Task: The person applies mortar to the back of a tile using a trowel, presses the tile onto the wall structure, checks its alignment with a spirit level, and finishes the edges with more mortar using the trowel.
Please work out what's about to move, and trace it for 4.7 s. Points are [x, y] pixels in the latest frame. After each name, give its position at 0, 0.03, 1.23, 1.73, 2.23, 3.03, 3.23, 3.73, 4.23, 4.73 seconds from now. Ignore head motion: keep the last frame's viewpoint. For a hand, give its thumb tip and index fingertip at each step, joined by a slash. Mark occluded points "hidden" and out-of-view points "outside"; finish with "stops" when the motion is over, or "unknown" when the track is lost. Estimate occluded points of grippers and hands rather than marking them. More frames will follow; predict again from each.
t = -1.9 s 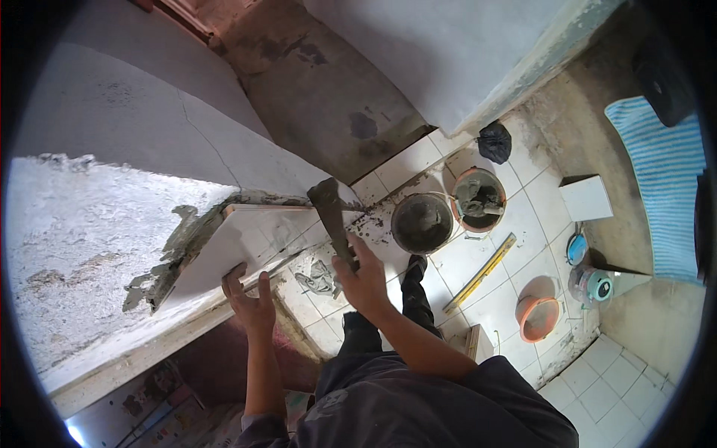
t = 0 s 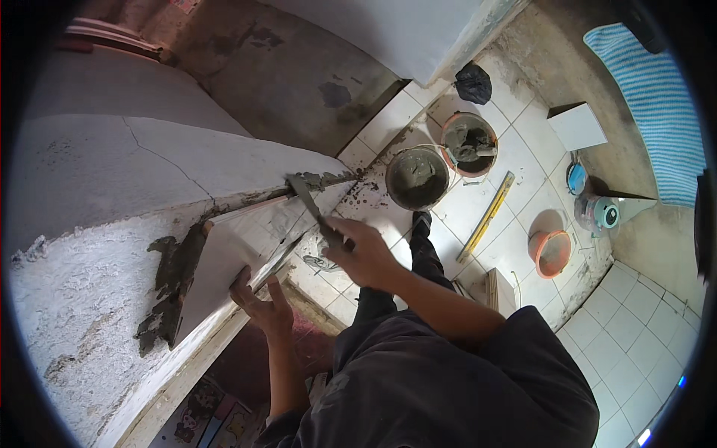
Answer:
metal putty-knife trowel: [316, 213] [317, 216] [331, 171] [315, 222] [355, 212] [342, 222] [345, 223] [329, 214] [362, 181] [350, 205]
right hand: [329, 247]/[328, 219] [330, 251]/[329, 222] [358, 174]/[345, 158] [330, 261]/[326, 231] [355, 219]/[350, 216] [345, 233]/[338, 213] [353, 240]/[345, 213] [346, 239]/[339, 212] [373, 190]/[365, 173] [352, 213]/[346, 203]

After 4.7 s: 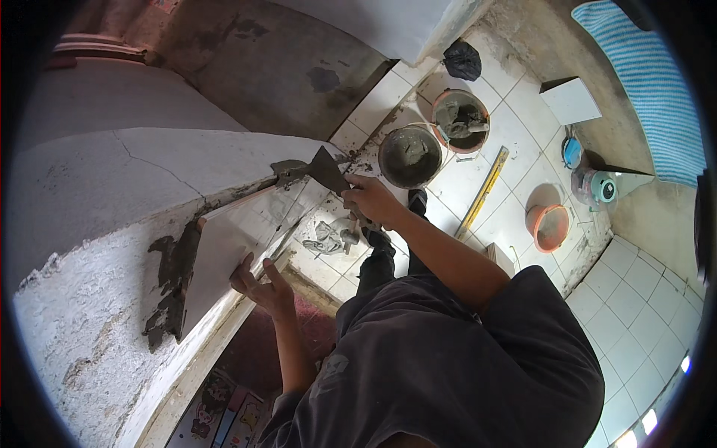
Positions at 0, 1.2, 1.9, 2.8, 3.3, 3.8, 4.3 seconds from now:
metal putty-knife trowel: [343, 188] [301, 225] [325, 221] [338, 189] [319, 204] [285, 211] [330, 223]
right hand: [345, 195]/[338, 186] [315, 269]/[311, 226] [332, 223]/[317, 214] [344, 187]/[331, 185] [325, 214]/[315, 194] [279, 241]/[288, 208] [329, 244]/[327, 220]

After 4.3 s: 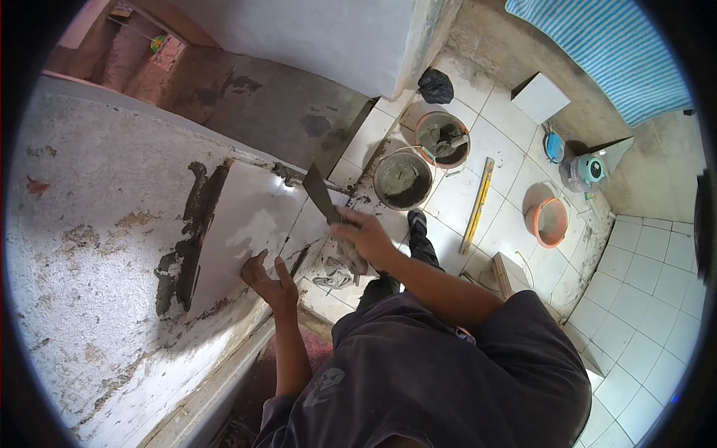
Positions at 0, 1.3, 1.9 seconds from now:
metal putty-knife trowel: [332, 214] [327, 202] [303, 205]
right hand: [332, 231]/[329, 214] [329, 218]/[321, 194] [305, 220]/[299, 201]

